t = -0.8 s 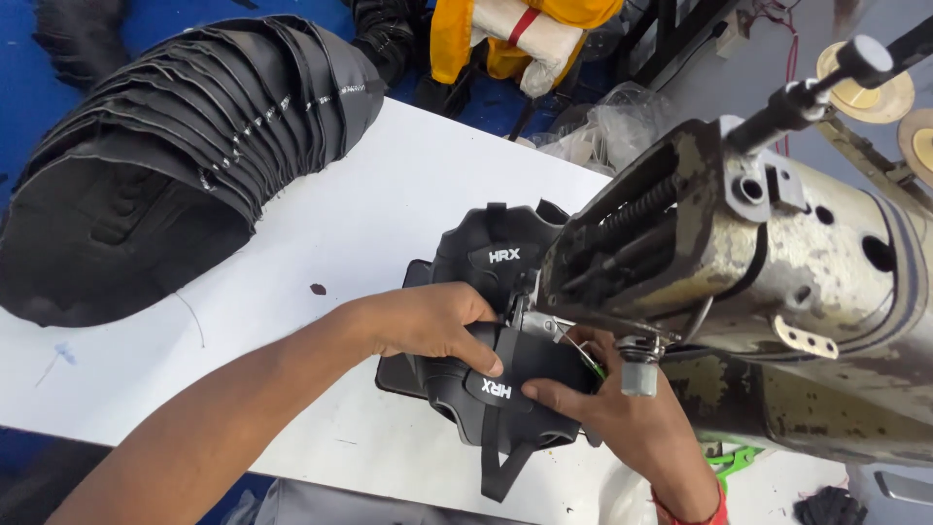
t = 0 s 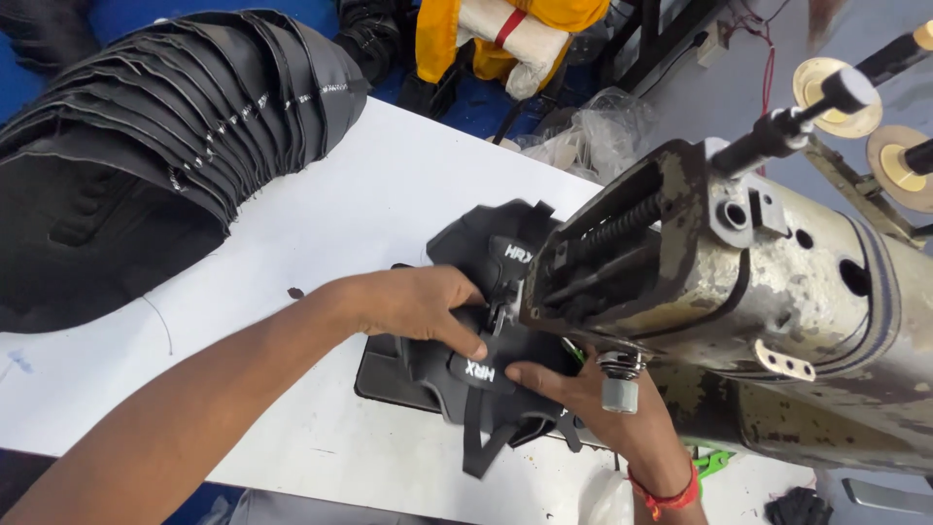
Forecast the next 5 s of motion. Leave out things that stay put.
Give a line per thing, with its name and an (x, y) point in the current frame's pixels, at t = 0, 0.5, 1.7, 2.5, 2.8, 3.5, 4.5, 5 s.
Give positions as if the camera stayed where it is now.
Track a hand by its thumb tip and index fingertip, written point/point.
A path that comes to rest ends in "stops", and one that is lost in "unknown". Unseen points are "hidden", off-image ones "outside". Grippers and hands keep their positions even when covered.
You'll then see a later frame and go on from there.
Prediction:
black shoe upper with HRX logo: (488, 382) (481, 355) (472, 367) (482, 371) (483, 365) (481, 363) (466, 344) (473, 340)
small green thread snips: (576, 353) (559, 349) (558, 358) (553, 365) (546, 372) hidden (552, 397) (555, 398)
left hand: (478, 356)/(481, 338) (466, 314)/(478, 303) (478, 348)/(462, 288) (471, 344)/(467, 275) (472, 337)/(486, 277) (475, 337)/(450, 282) (469, 363)/(436, 301) (471, 363)/(442, 286)
right hand: (511, 375)/(533, 326) (512, 366)/(514, 335) (538, 379)/(503, 347) (522, 355)/(539, 350) (520, 351)/(544, 352) (534, 331)/(528, 312) (532, 382)/(538, 343) (535, 378)/(541, 342)

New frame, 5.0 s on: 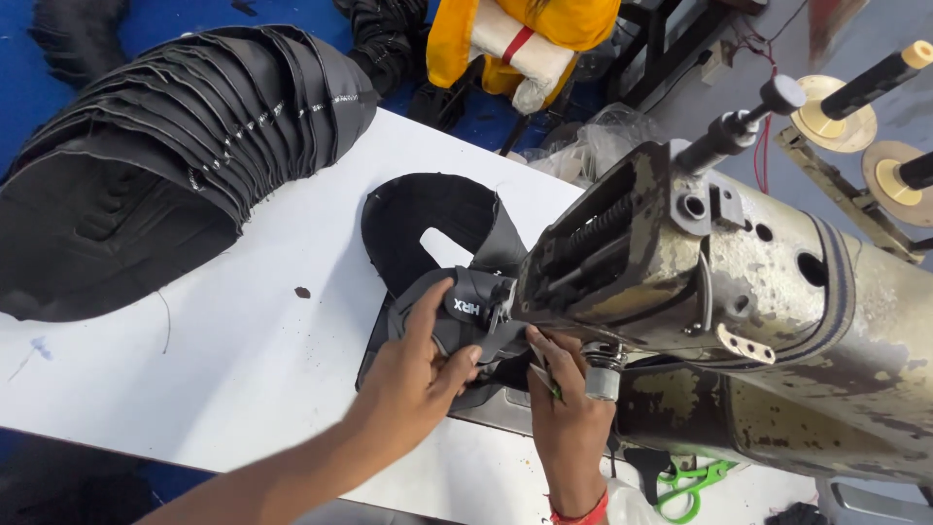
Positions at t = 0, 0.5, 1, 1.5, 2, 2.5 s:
black shoe upper with HRX logo: (466, 318) (469, 334) (459, 347) stops
black shoe upper with HRX logo: (437, 233) (437, 233) (341, 347) (373, 319) (366, 292) (406, 118)
small green thread snips: (548, 385) (553, 398) (558, 411) (563, 426) (535, 413) (505, 399)
left hand: (468, 348)/(442, 276) (429, 327)/(426, 322) (394, 261)/(390, 229) (404, 296)/(388, 297) (387, 326)/(389, 287) (377, 237)/(322, 142)
right hand: (530, 367)/(536, 331) (552, 329)/(559, 328) (599, 398)/(596, 383) (531, 416)/(567, 401) (425, 331)/(473, 334) (470, 387)/(503, 369)

